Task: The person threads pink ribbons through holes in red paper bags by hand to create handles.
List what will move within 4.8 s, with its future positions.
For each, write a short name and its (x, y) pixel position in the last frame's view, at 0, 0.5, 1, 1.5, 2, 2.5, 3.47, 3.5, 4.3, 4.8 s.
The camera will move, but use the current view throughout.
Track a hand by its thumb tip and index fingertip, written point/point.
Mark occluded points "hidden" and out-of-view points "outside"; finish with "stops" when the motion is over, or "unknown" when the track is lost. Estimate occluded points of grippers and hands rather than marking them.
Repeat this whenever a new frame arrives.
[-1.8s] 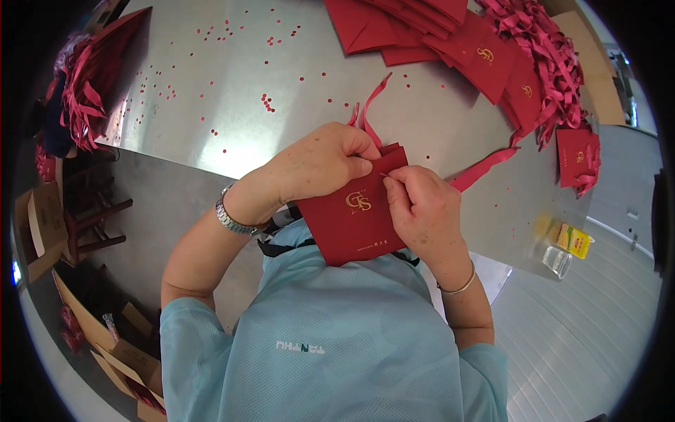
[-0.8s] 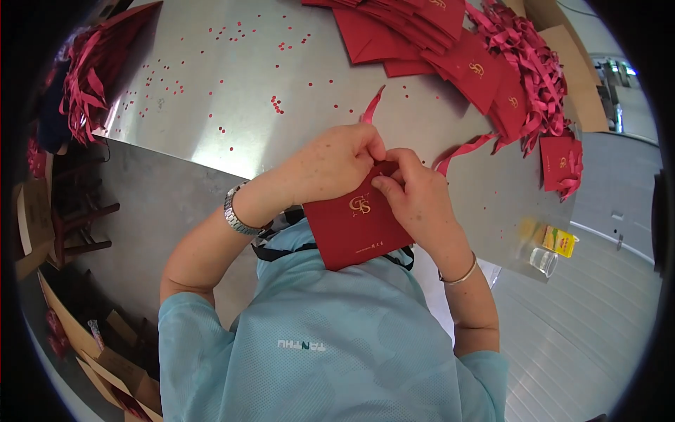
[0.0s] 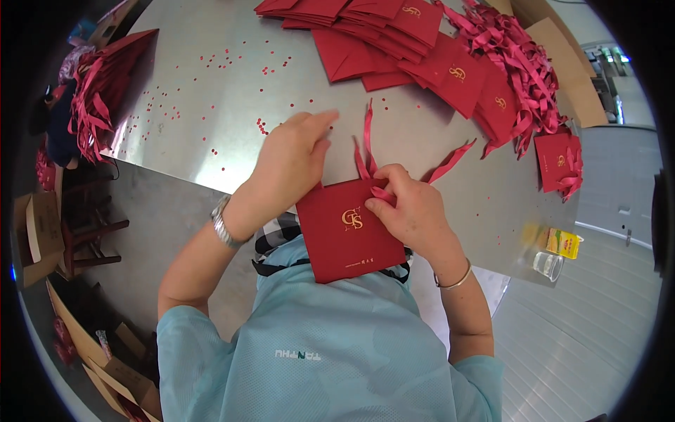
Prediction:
red paper bag with gold logo: (350, 230) (358, 231) (346, 225) (343, 229) (337, 233) (339, 231) (348, 230) (346, 226) (361, 237) (367, 255)
pink ribbon: (406, 188) (413, 190) (400, 176) (394, 199) (382, 202) (378, 196) (354, 158) (355, 156) (367, 169) (370, 192)
pink ribbon: (368, 132) (367, 144) (344, 137) (356, 140) (349, 141) (349, 137) (348, 131) (349, 129) (363, 146) (371, 177)
left hand: (326, 142)/(334, 130) (319, 205)/(326, 187) (303, 203)/(306, 187) (306, 203)/(311, 192) (299, 215)/(302, 205) (300, 213)/(304, 203) (328, 196)/(328, 194) (329, 196)/(329, 194) (338, 202)/(335, 195) (342, 224)/(341, 218)
right hand: (370, 202)/(383, 179) (474, 160)/(474, 139) (477, 190)/(482, 186) (337, 244)/(337, 233) (327, 227)/(330, 220) (325, 215)/(328, 213) (336, 195)/(342, 195) (337, 196)/(343, 196) (346, 197)/(348, 189) (351, 212)/(350, 204)

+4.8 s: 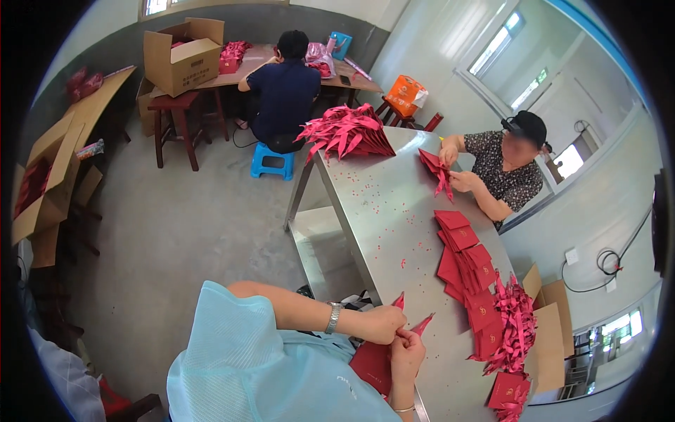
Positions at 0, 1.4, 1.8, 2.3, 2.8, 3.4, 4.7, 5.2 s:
red paper bag with gold logo: (380, 364) (388, 353) (405, 344) (404, 350) (406, 350) (397, 363) (406, 363) (407, 364)
pink ribbon: (416, 331) (400, 322) (402, 354) (394, 361) (393, 357) (411, 361) (404, 364) (401, 362)
pink ribbon: (423, 324) (428, 326) (447, 329) (442, 339) (446, 346) (441, 341) (430, 359) (432, 360)
left hand: (390, 335)/(391, 332) (401, 275)/(405, 274) (405, 317)/(420, 317) (411, 331)/(421, 338) (400, 333)/(408, 340) (409, 360)/(422, 356) (413, 356)/(410, 356) (415, 349)/(423, 348)
right hand: (393, 335)/(395, 332) (399, 336)/(409, 340) (431, 342)/(441, 336) (431, 346)/(427, 355) (437, 348)/(432, 355) (433, 360)/(433, 359) (436, 359)/(437, 357) (436, 364)/(436, 363)

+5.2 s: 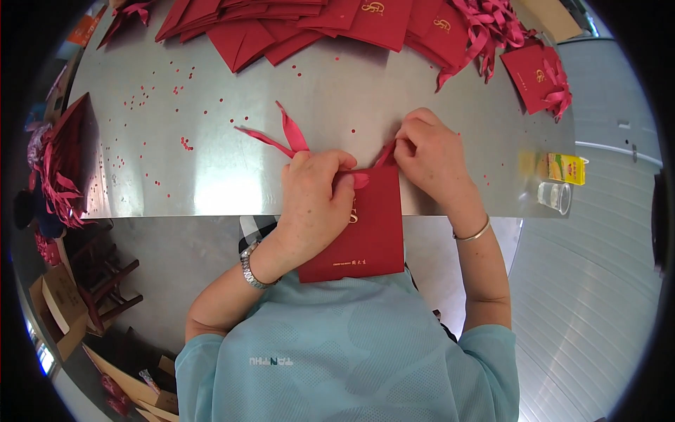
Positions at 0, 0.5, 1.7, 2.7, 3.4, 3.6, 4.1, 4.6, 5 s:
red paper bag with gold logo: (351, 225) (348, 216) (531, 104) stops
pink ribbon: (361, 180) (351, 172) (553, 96) stops
pink ribbon: (386, 154) (410, 139) hidden hidden hidden hidden hidden hidden hidden
red paper bag with gold logo: (368, 16) (368, 16) (368, 16) (371, 98) (334, 170) (334, 173) (333, 183) (330, 190) (328, 187)
pink ribbon: hidden hidden (473, 59) (473, 59) (473, 59) (482, 62) (437, 156) stops
left hand: (341, 179)/(349, 165) (287, 200)/(293, 184) (279, 192)/(290, 182) (274, 200)/(279, 192) (323, 153)/(333, 120) (321, 153)/(333, 118) (326, 151)/(325, 134) (328, 150)/(337, 141) (326, 152)/(336, 137)
right hand: (401, 143)/(401, 142) (396, 211)/(406, 192) (470, 77)/(476, 65) (408, 118)/(402, 109) (451, 107)/(449, 99) (453, 111)/(451, 104) (360, 158)/(361, 150) (358, 155)/(360, 149) (356, 151)/(357, 144)

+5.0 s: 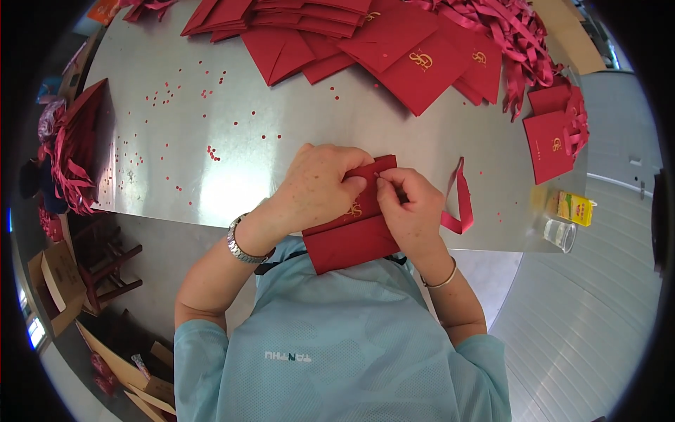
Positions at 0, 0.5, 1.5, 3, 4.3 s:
pink ribbon: (464, 211) (460, 206) (453, 209) (440, 216) (449, 207)
left hand: (355, 182)/(365, 167) (355, 178)/(363, 168) (354, 178)/(359, 166) (349, 175)/(357, 159) (345, 156)/(356, 150)
right hand: (383, 183)/(384, 177) (383, 186)/(386, 179) (381, 189)/(383, 185) (373, 175)/(376, 171) (362, 169)/(368, 149)

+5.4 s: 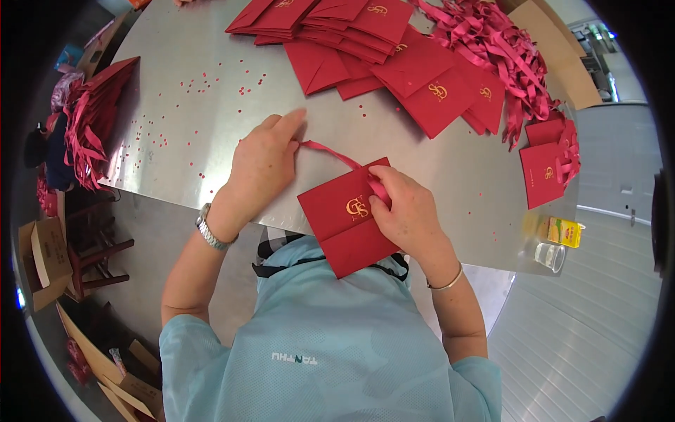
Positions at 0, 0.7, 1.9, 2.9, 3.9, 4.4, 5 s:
red paper bag with gold logo: (354, 217) (364, 217) (365, 226) (361, 225) (359, 219) (362, 209) (360, 214)
pink ribbon: (371, 181) (399, 194) (381, 183) (374, 179) (371, 171) (368, 164) (377, 176)
left hand: (290, 143)/(298, 123) (317, 199)/(316, 188) (328, 211)/(333, 205) (322, 207)/(324, 195) (323, 207)/(328, 197) (319, 204)/(319, 195) (317, 179)/(323, 172)
right hand: (376, 196)/(376, 170) (464, 241)/(460, 219) (351, 218)/(355, 218) (343, 214)/(349, 220) (344, 207)/(350, 214) (339, 197)/(349, 203) (338, 200)/(344, 202)

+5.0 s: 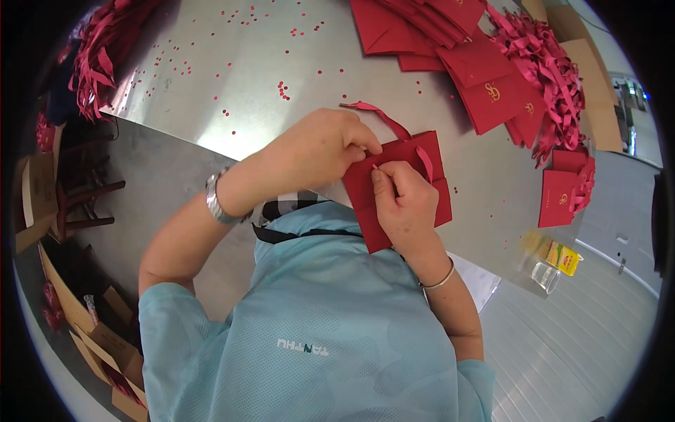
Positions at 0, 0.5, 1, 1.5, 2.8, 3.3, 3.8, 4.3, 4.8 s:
red paper bag with gold logo: (398, 191) (404, 191) (386, 183) (387, 182) (447, 170) (397, 169) (390, 180) (380, 197) (379, 196)
pink ribbon: (422, 156) (427, 161) (374, 155) (381, 147) (437, 102) (390, 89) (402, 91) (401, 107) (400, 105)
pink ribbon: hidden hidden hidden hidden (571, 163) (556, 140) (515, 231) (434, 159) (429, 157)
left hand: (360, 143)/(368, 137) (360, 166)/(366, 165) (310, 91)/(312, 86) (362, 98)/(368, 82) (355, 132)/(361, 103) (380, 134)/(385, 107) (392, 145)/(394, 127) (388, 157)/(393, 152) (390, 158)/(394, 150)
right hand: (376, 171)/(381, 175) (371, 177)/(384, 179) (431, 186)/(441, 163) (428, 191)/(432, 168) (412, 219)/(426, 192) (533, 160)/(533, 153) (431, 172)/(433, 162) (414, 171)/(420, 171) (413, 167)/(418, 169)

